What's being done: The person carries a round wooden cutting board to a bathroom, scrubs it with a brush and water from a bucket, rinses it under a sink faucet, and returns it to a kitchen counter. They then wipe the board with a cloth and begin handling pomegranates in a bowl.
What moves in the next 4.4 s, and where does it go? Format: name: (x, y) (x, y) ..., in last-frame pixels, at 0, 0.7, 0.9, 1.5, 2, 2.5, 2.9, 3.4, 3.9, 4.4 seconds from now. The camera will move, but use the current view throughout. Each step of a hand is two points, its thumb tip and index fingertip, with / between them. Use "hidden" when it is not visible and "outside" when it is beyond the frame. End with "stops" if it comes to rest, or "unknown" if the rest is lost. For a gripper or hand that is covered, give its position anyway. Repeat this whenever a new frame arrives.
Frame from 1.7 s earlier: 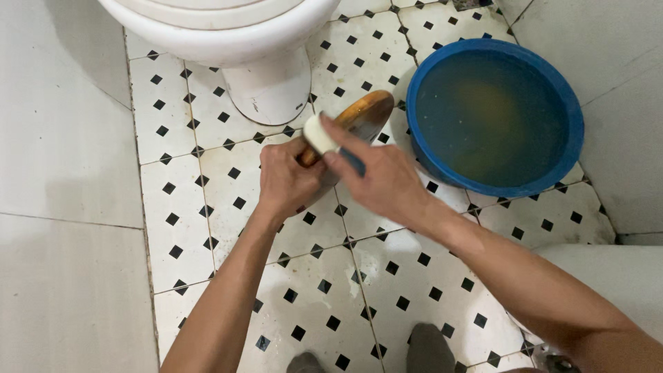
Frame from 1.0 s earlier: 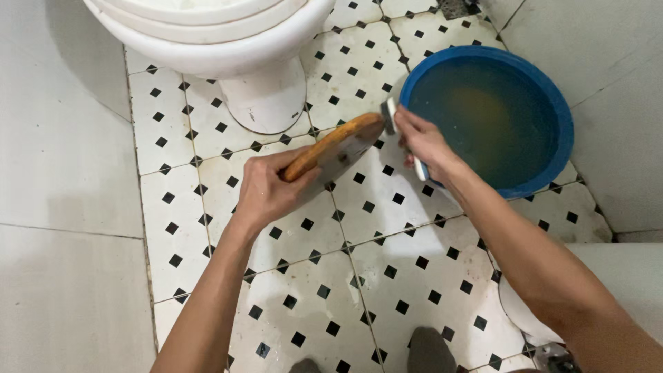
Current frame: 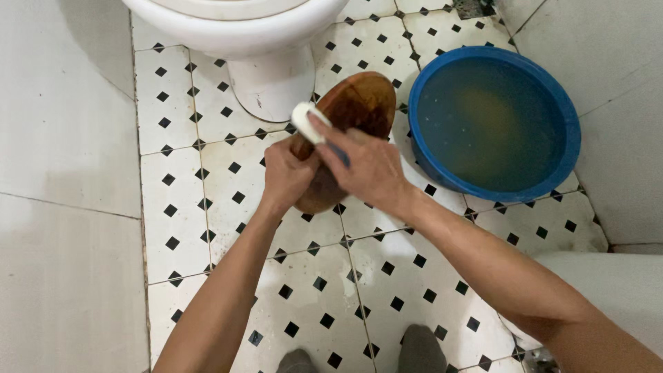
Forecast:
round wooden cutting board: (344, 140) (330, 196) (332, 201) (329, 204) (314, 182) (302, 171) (302, 173) (297, 183) (341, 177) (339, 161)
white and blue scrub brush: (318, 134) (324, 173) (351, 144) (345, 148) (333, 183) (352, 196) (346, 195) (432, 110) (503, 114) (606, 134)
left hand: (320, 149)/(314, 146) (295, 196)/(294, 194) (298, 197)/(298, 195) (294, 201)/(293, 201) (270, 184)/(281, 189) (264, 181)/(273, 183) (261, 185)/(270, 187) (250, 183)/(260, 186) (286, 169)/(297, 175) (281, 152)/(293, 160)
right hand: (328, 150)/(320, 116) (337, 169)/(336, 157) (340, 156)/(341, 146) (336, 157)/(338, 146) (334, 192)/(336, 169) (350, 203)/(351, 180) (342, 208)/(343, 184) (416, 134)/(434, 99) (496, 128)/(508, 93) (584, 131)/(624, 126)

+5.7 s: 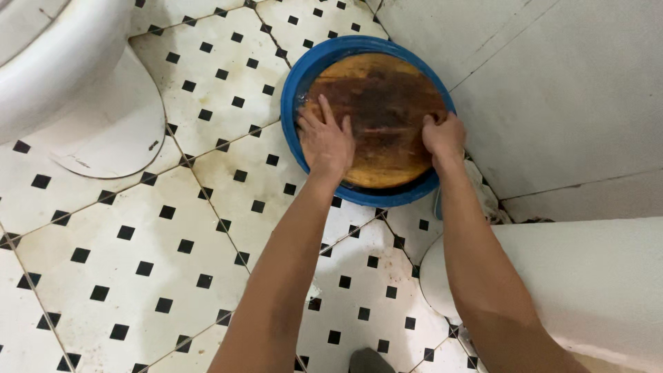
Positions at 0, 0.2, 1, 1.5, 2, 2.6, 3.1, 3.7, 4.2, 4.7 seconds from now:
round wooden cutting board: (373, 121) (366, 123) (378, 126) (382, 127) (367, 126) (367, 126) (383, 93) (418, 21) (326, 56) outside
left hand: (350, 109)/(317, 81) (380, 129)/(365, 94) (356, 107)/(332, 85) (343, 110)/(315, 105) (343, 106)/(321, 91) (385, 128)/(373, 97) (321, 70)/(329, 69) (268, 47)/(293, 59) (288, 61)/(280, 40) outside
right hand: (425, 108)/(439, 108) (419, 97)/(442, 102) (432, 93)/(443, 107) (434, 103)/(450, 98) (412, 95)/(443, 99) (406, 93)/(429, 104) unknown

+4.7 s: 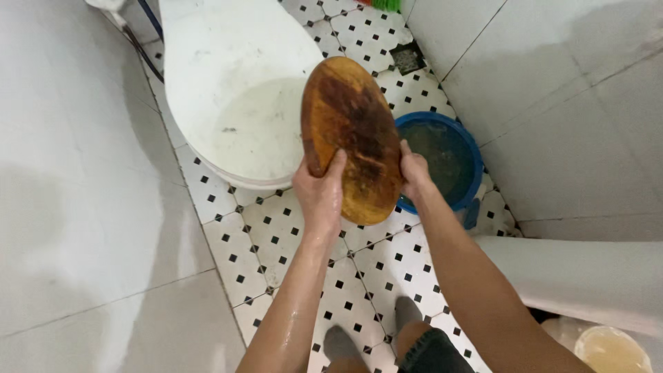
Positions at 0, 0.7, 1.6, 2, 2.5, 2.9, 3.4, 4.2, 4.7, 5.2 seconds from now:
round wooden cutting board: (351, 140) outside outside outside outside outside outside hidden hidden hidden
left hand: (342, 150)/(337, 141) outside/(601, 102) outside outside outside outside outside unknown
right hand: (403, 131)/(382, 140) outside outside outside outside outside outside outside outside outside

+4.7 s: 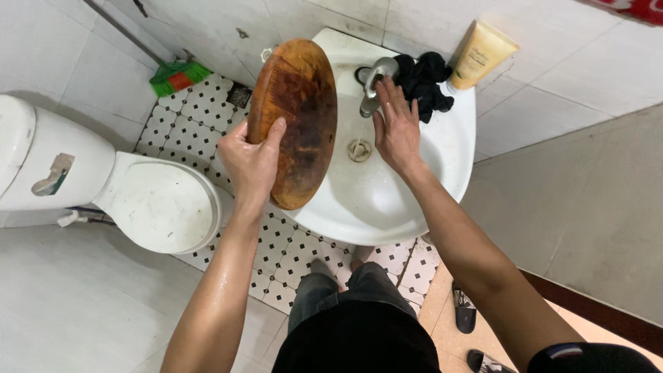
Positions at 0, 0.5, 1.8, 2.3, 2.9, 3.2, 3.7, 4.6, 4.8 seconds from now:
round wooden cutting board: (293, 123) (309, 114) (430, 299) outside outside outside outside outside outside
left hand: (282, 120)/(281, 117) (293, 136)/(287, 121) (416, 355)/(451, 334) outside outside outside outside outside outside
right hand: (376, 108)/(379, 76) (369, 159)/(367, 147) (448, 307)/(475, 261) outside outside outside outside outside outside

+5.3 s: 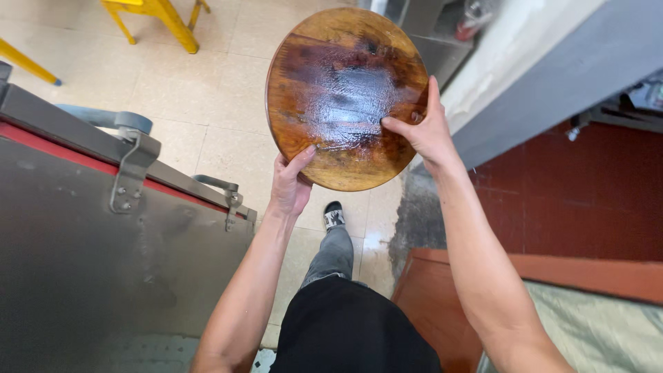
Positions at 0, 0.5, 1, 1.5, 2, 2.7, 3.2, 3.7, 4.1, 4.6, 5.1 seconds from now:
round wooden cutting board: (348, 99) (204, 28) outside outside outside outside outside outside outside outside outside
left hand: (309, 151)/(310, 135) (183, 26)/(179, 26) outside outside outside outside outside outside outside outside outside
right hand: (383, 120)/(432, 77) outside outside/(116, 22) outside outside outside outside outside outside outside outside

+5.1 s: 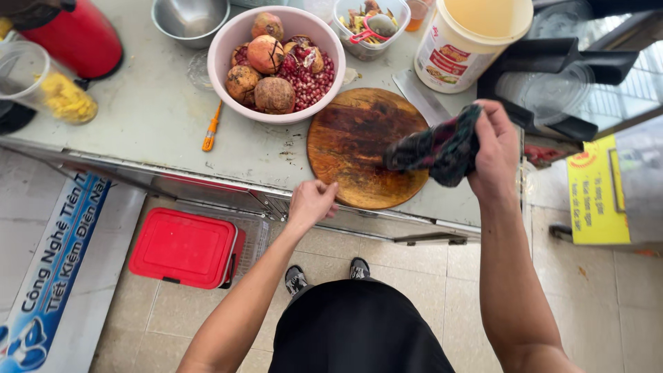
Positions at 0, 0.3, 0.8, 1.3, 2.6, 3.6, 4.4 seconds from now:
dark wiping cloth: (440, 148) (437, 192) (449, 210) (440, 155) (436, 160) (404, 165) (317, 115)
pink bowl of pomegranates: (277, 64) (277, 64) (277, 64) (277, 64) (279, 65) (228, 76) (228, 76)
small orange knife: (212, 127) (212, 127) (212, 127) (212, 127) (212, 127) (202, 146) (294, 123)
left hand: (341, 183)/(337, 198) (417, 216)/(414, 162) (478, 178)/(469, 177) (435, 128)/(432, 106) (229, 95)/(250, 107) (200, 133)/(192, 133) (295, 135)/(294, 133)
right hand: (478, 108)/(472, 105) (483, 167)/(478, 158) (479, 190)/(454, 172) (458, 161)/(430, 144) (425, 158)/(441, 151) (399, 160)/(419, 157) (323, 132)/(334, 122)

